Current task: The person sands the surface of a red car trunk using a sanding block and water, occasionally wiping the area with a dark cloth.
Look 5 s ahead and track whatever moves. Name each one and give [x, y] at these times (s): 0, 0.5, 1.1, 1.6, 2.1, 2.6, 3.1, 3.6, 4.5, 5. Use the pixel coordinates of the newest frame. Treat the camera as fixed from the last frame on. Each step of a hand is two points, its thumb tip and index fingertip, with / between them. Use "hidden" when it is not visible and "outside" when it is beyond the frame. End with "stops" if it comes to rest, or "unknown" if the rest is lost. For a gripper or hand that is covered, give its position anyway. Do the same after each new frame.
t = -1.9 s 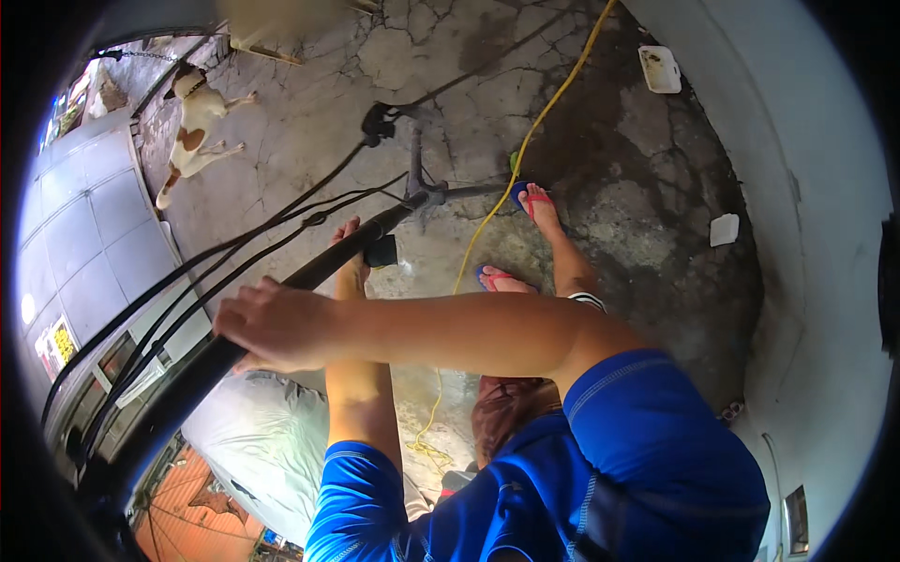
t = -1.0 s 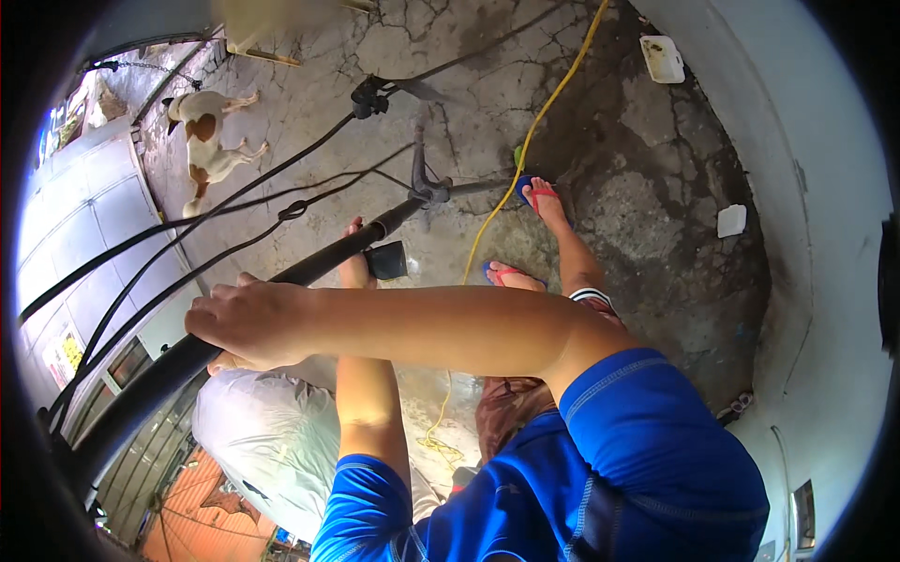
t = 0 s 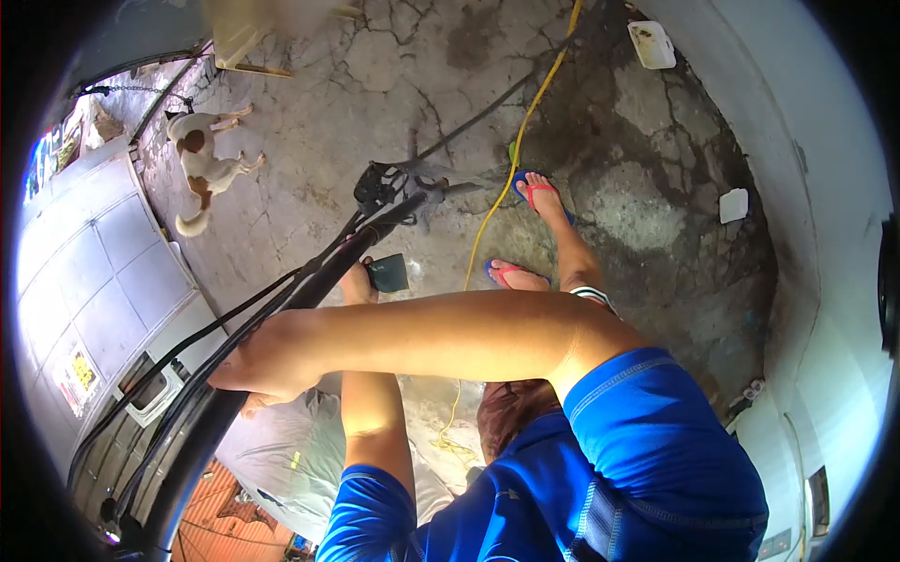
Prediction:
work light on black tripod stand: [312, 288] [313, 276] [325, 277] [324, 277] [326, 276] [327, 274] [324, 275] [329, 263] [331, 276] [331, 268]
sanding block wrapped in dark sandpaper: [388, 274] [377, 274] [377, 281] [372, 281] [371, 277] [366, 289] [362, 293] [358, 298] [351, 308] [367, 303]
left hand: [348, 241]/[347, 231] [346, 245]/[348, 232] [346, 242]/[347, 231] [344, 249]/[347, 233] [341, 234]/[355, 235] [343, 249]/[349, 240] [347, 253]/[349, 244] [361, 250]/[353, 240] [353, 246]/[355, 241] [355, 268]/[351, 254]
right hand: [255, 424]/[241, 380] [236, 397]/[225, 350] [251, 400]/[242, 383] [254, 385]/[245, 373] [266, 376]/[260, 364] [275, 370]/[263, 355] [275, 364]/[264, 348] [276, 358]/[263, 341] [280, 369]/[271, 356] [281, 373]/[275, 360]

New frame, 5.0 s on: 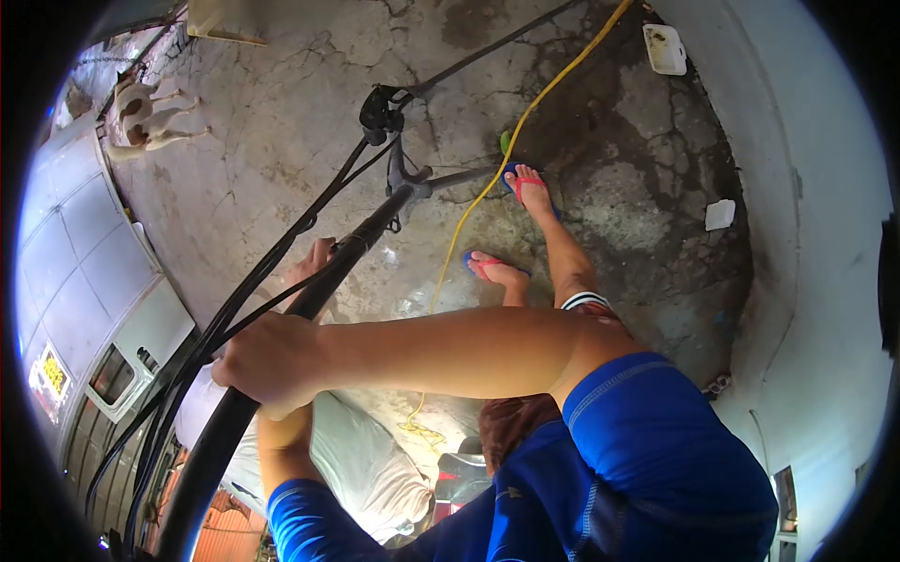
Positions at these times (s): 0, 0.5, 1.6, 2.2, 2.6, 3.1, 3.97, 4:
work light on black tripod stand: [312, 298] [302, 314] [226, 424] [262, 190] [271, 156] [348, 359] stops
sanding block wrapped in dark sandpaper: [344, 310] [359, 303] [500, 404] [659, 389] [636, 413] [583, 512] outside outside
left hand: [329, 271]/[325, 255] [314, 259]/[331, 256] [462, 384]/[464, 376] [636, 415]/[642, 404] [622, 432]/[615, 426] [587, 520]/[579, 523] outside outside
right hand: [264, 415]/[255, 400] [270, 413]/[256, 396] [277, 326]/[271, 286] [235, 173]/[251, 146] [250, 137]/[266, 116] [584, 510]/[577, 497] outside outside

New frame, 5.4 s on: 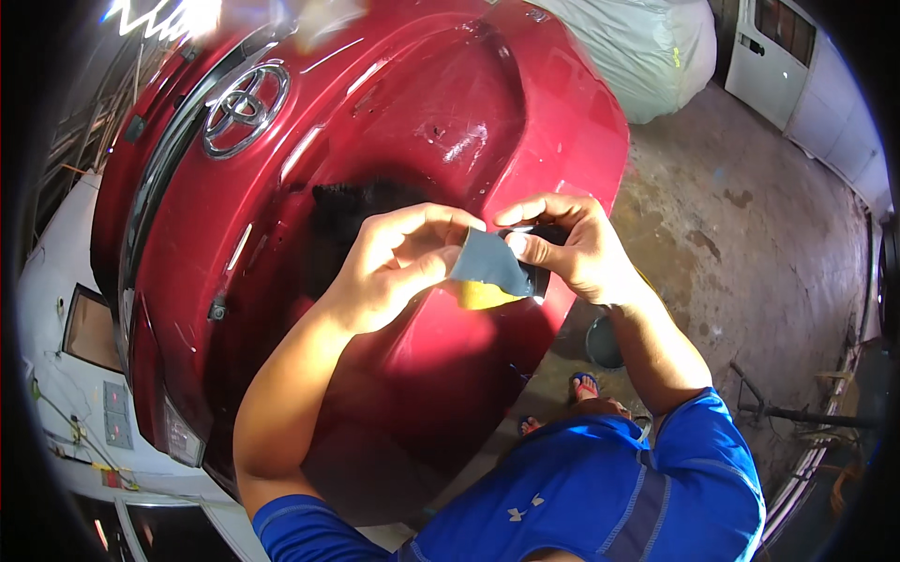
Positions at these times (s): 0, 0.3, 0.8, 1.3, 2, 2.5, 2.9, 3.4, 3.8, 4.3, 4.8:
sanding block wrapped in dark sandpaper: [495, 268] [509, 266] [464, 293] [457, 252] [476, 211] [462, 214] [448, 299] [515, 117] [523, 151] [516, 122] [484, 200]
dark cloth: [359, 218] [359, 218] [359, 218] [362, 262] [380, 258] [437, 97] [343, 264] [343, 321] [324, 325] [318, 324] [327, 318]
left hand: [456, 249]/[474, 232] [451, 239]/[458, 232] [427, 234]/[446, 229] [386, 310]/[355, 236] [388, 273]/[381, 248] [437, 114]/[415, 99] [346, 270]/[323, 265] [380, 327]/[343, 295] [383, 335]/[349, 303] [385, 344]/[351, 310] [389, 334]/[354, 301]
right hand: [507, 246]/[499, 224] [525, 241]/[523, 228] [496, 310]/[445, 275] [498, 257]/[454, 227] [506, 233]/[476, 206] [489, 242]/[460, 207] [476, 272]/[440, 248] [544, 134]/[497, 106] [551, 164]/[506, 133] [517, 138]/[509, 98] [520, 203]/[485, 178]

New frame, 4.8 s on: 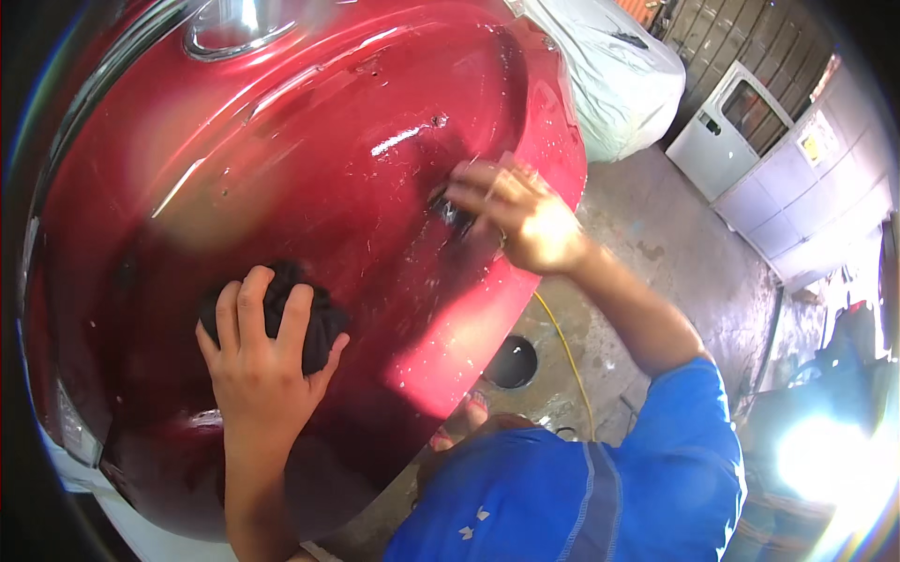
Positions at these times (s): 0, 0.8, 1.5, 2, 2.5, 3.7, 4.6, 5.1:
sanding block wrapped in dark sandpaper: [457, 208] [475, 184] [398, 264] [512, 169] [483, 180] [522, 80] [534, 312] [590, 369]
dark cloth: [284, 316] [277, 311] [274, 313] [280, 314] [278, 317] [272, 311] [407, 324] [565, 356]
left hand: [329, 338]/[300, 293] [322, 336]/[292, 289] [325, 334]/[294, 292] [324, 334]/[296, 289] [321, 333]/[294, 289] [311, 327]/[286, 285] [437, 345]/[417, 299] [526, 98]/[493, 45]
right hand: [491, 220]/[466, 185] [482, 238]/[460, 192] [467, 255]/[450, 208] [501, 222]/[477, 171] [511, 197]/[494, 150] [541, 114]/[511, 75] [525, 333]/[497, 274] [558, 365]/[546, 352]

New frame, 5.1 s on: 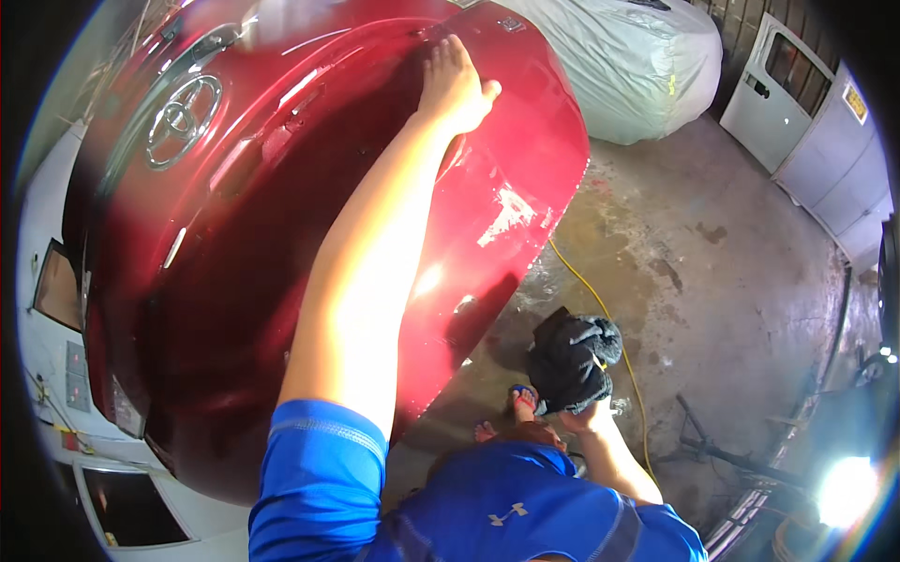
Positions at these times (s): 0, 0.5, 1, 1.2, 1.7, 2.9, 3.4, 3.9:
sanding block wrapped in dark sandpaper: [598, 377] [595, 366] [564, 373] [553, 376] [566, 374] [511, 207] [402, 100] [435, 68]
dark cloth: [570, 361] [566, 365] [548, 372] [543, 369] [558, 355] [324, 190] [286, 186] [300, 174]
left hand: [493, 88]/[445, 44] [431, 242]/[426, 180] [320, 381]/[297, 351] [352, 363]/[338, 334] [421, 411]/[414, 386] [374, 227]/[317, 163] [307, 191]/[268, 141] [319, 196]/[294, 131]
right hand: [559, 371]/[551, 356] [586, 364]/[591, 350] [559, 371]/[564, 370] [549, 375]/[553, 374] [561, 373]/[562, 367] [515, 222]/[502, 171] [377, 132]/[399, 94] [383, 101]/[410, 70]

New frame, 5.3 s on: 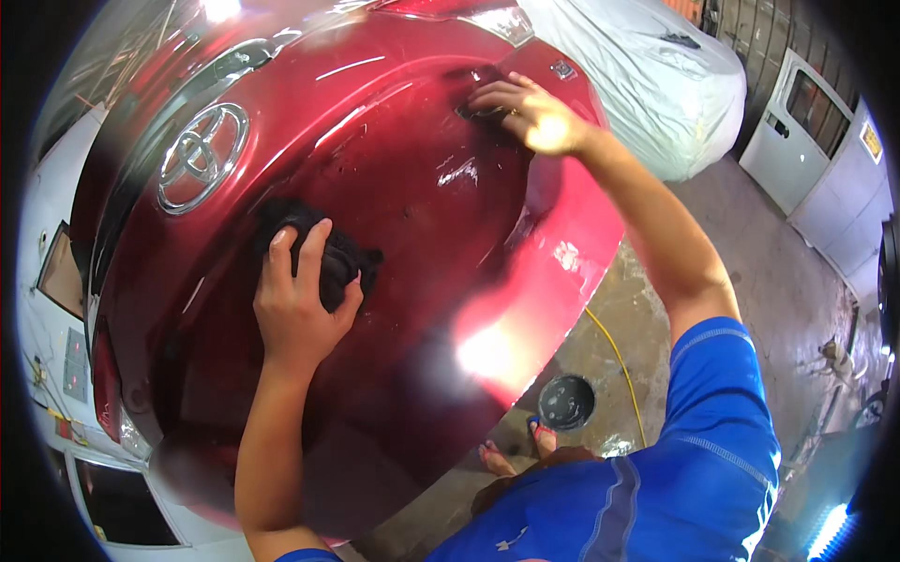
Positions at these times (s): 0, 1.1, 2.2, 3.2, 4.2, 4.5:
sanding block wrapped in dark sandpaper: [485, 110] [407, 204] [435, 169] [429, 178] [564, 317] [596, 353]
dark cloth: [321, 253] [310, 258] [322, 251] [325, 241] [386, 180] [498, 103]
left hand: [340, 280]/[320, 228] [340, 275]/[318, 224] [386, 292]/[350, 226] [367, 282]/[353, 221] [402, 222]/[402, 166] [516, 125]/[495, 70]
right hand: [500, 139]/[460, 116] [443, 216]/[418, 174] [450, 185]/[445, 146] [435, 210]/[414, 159] [576, 307]/[561, 289] [607, 353]/[587, 343]

